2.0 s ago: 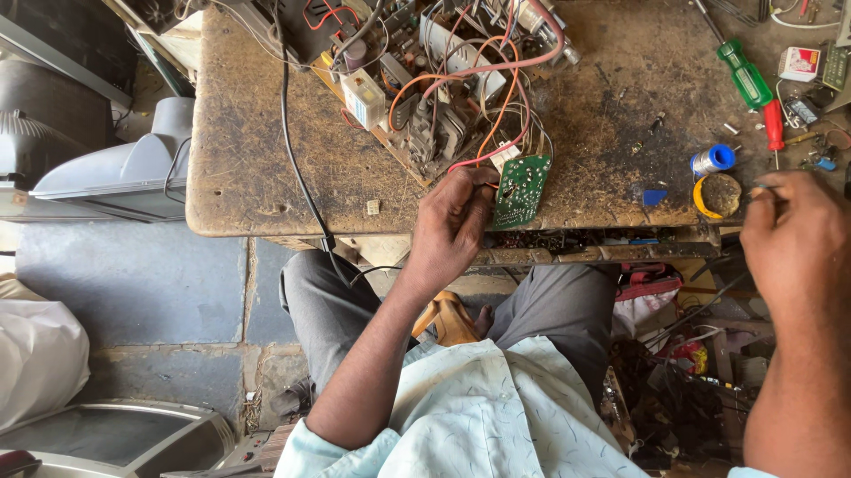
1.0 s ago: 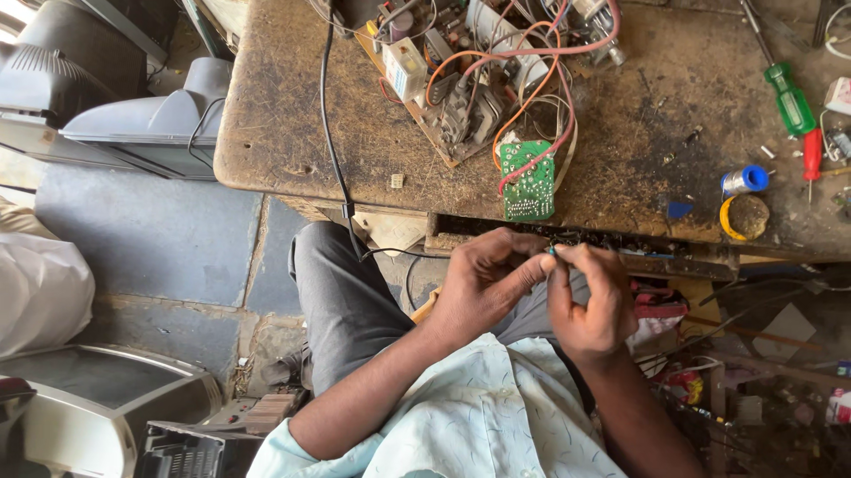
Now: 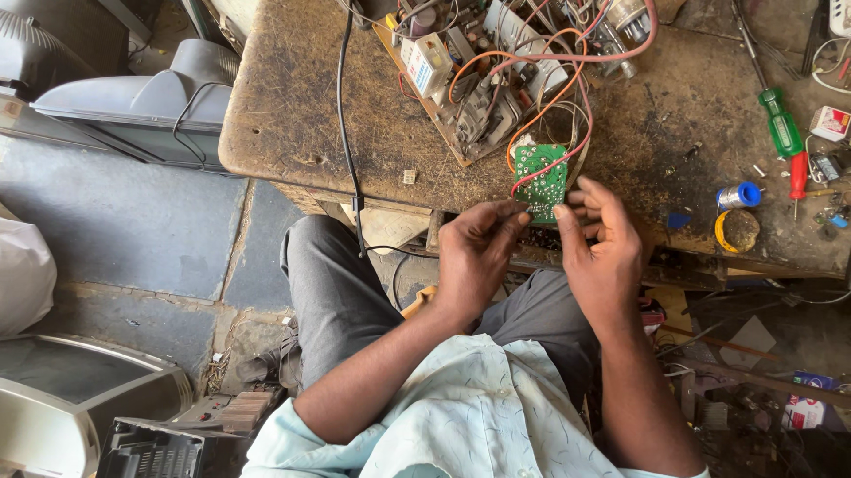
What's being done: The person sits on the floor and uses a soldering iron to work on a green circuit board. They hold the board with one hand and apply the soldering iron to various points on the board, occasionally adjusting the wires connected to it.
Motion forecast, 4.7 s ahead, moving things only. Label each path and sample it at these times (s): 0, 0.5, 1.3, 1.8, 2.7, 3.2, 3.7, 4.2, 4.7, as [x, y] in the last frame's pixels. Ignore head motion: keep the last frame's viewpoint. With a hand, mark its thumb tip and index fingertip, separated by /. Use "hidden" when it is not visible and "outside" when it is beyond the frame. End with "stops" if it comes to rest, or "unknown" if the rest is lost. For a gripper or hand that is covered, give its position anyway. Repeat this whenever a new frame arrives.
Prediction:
soldering iron: hidden hidden [850, 252] [846, 243] [834, 286] [639, 271] [638, 271] [618, 277] [621, 278]
left hand: [524, 219]/[526, 209] [519, 193]/[517, 184] [514, 197]/[513, 186] [515, 198]/[516, 191] [530, 205]/[524, 197] stops
right hand: [562, 211]/[581, 179] [560, 206]/[574, 184] [820, 297]/[840, 293] [827, 285]/outside [823, 343]/[846, 339] [662, 296]/[686, 289] [651, 297]/[678, 289] [629, 308]/[643, 291] [636, 312]/[645, 294]

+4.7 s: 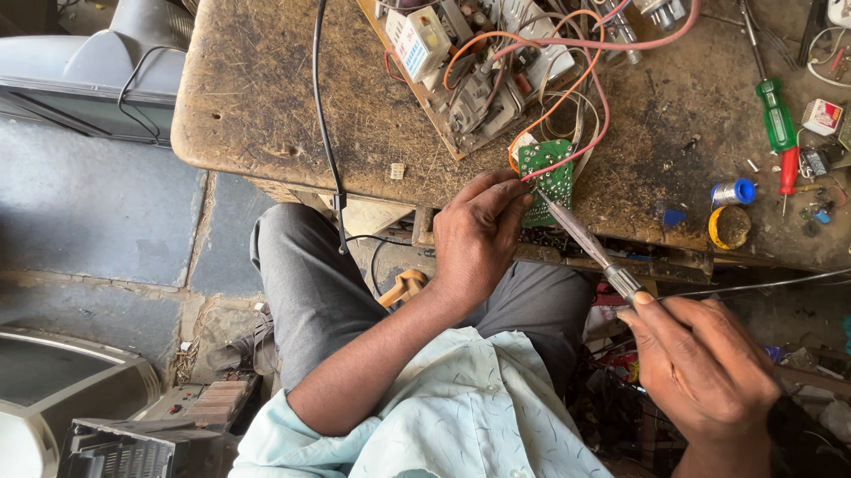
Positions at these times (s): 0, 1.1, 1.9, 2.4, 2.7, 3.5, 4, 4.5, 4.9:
soldering iron: [617, 278] [624, 280] [632, 280] [637, 274] [638, 275] [789, 289] outside [836, 233] outside
right hand: [630, 312]/[642, 295] [625, 312]/[642, 294] [623, 324]/[629, 287] [624, 307]/[642, 286] [623, 306]/[648, 285] [781, 331]/[802, 316] outside [800, 262]/[807, 280] [711, 227]/[732, 212]

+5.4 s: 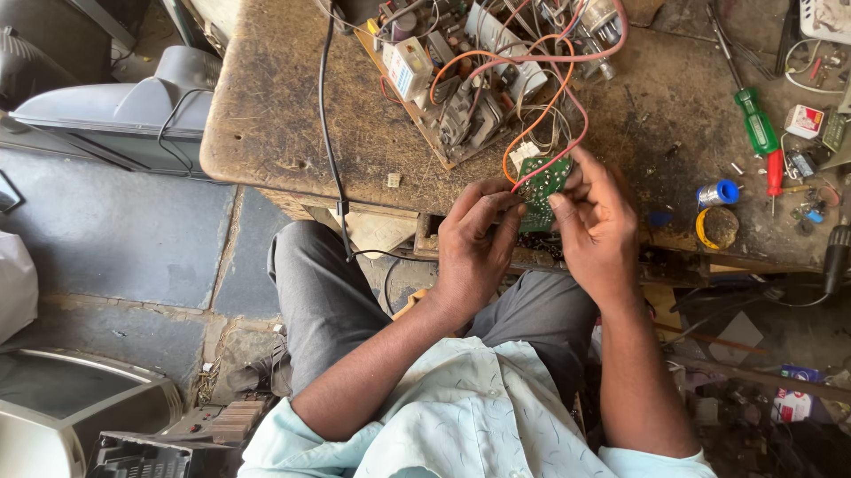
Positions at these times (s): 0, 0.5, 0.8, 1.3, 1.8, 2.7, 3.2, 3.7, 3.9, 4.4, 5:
soldering iron: [839, 242] [839, 242] [839, 242] hidden hidden hidden [824, 275] [780, 285] [752, 292] [633, 264] [621, 264]
right hand: [553, 198]/[572, 146] [550, 199]/[565, 159] [550, 200]/[563, 160] [548, 200]/[561, 161] [548, 198]/[563, 159] [645, 219]/[684, 193] [777, 285]/[811, 286] [796, 349]/[821, 348] [746, 333]/[768, 326] [641, 304]/[667, 293] [625, 318]/[637, 302]

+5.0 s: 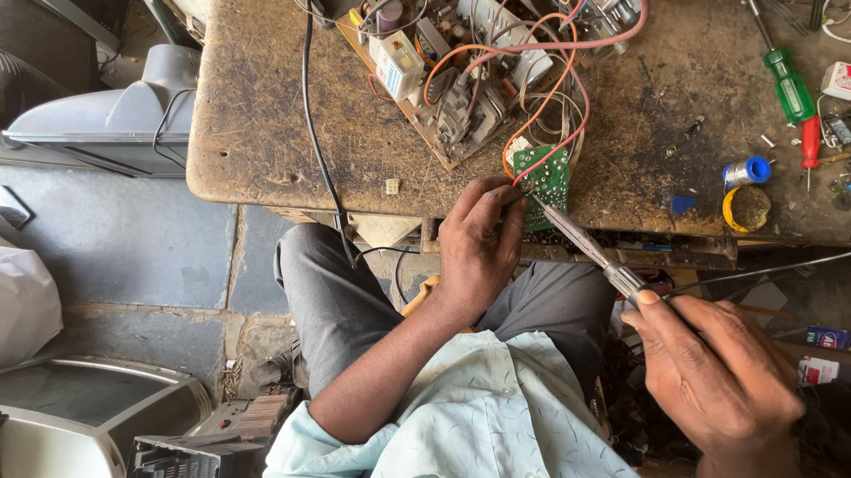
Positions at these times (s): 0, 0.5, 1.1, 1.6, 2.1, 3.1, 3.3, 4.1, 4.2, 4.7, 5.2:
soldering iron: [621, 278] [621, 276] [624, 272] [619, 272] [620, 274] [796, 281] outside [848, 224] hidden hidden hidden
right hand: [635, 310]/[647, 294] [637, 306]/[649, 291] [639, 304]/[651, 291] [633, 299]/[649, 287] [632, 304]/[648, 291] [810, 324]/[828, 309] outside [836, 239]/[831, 254] [841, 233]/[836, 243] [572, 175]/[589, 144] [565, 182]/[581, 167]

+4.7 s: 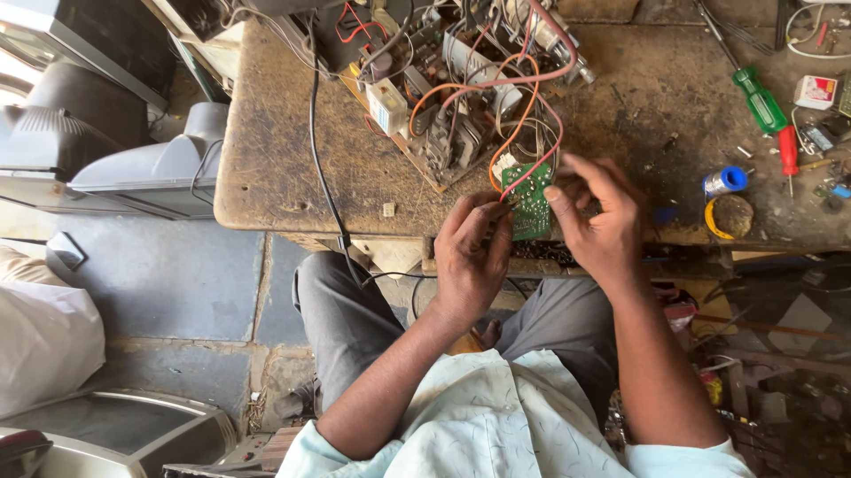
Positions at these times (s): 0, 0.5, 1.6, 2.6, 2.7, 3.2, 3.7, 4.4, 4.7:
left hand: [508, 217]/[506, 209] [520, 214]/[515, 205] [511, 226]/[517, 208] [503, 230]/[516, 205] [503, 231]/[516, 205] [499, 234]/[514, 207] [497, 235]/[513, 207] [518, 214]/[506, 209] [517, 211]/[502, 211]
right hand: [554, 190]/[566, 161] [548, 198]/[561, 182] stops

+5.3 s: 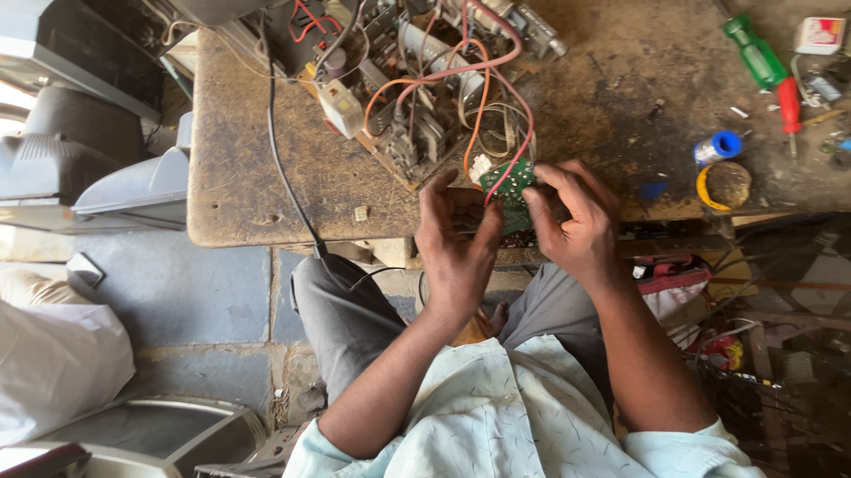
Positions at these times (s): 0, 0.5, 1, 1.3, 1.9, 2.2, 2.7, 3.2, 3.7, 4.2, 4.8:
soldering iron: hidden hidden hidden hidden hidden hidden outside outside [844, 238] [695, 193] [683, 187]
left hand: [494, 204]/[465, 179] [500, 207]/[475, 164] [503, 207]/[477, 162] [502, 207]/[478, 161] [499, 205]/[478, 161] [500, 205]/[479, 162] [489, 209]/[476, 174] stops
right hand: [529, 188]/[537, 168] [520, 197]/[533, 177] [517, 197]/[515, 188] [517, 196]/[516, 188] [518, 196]/[511, 190] [563, 193]/[570, 181] [843, 233]/outside outside outside [724, 210]/[740, 187] [709, 203]/[726, 181]

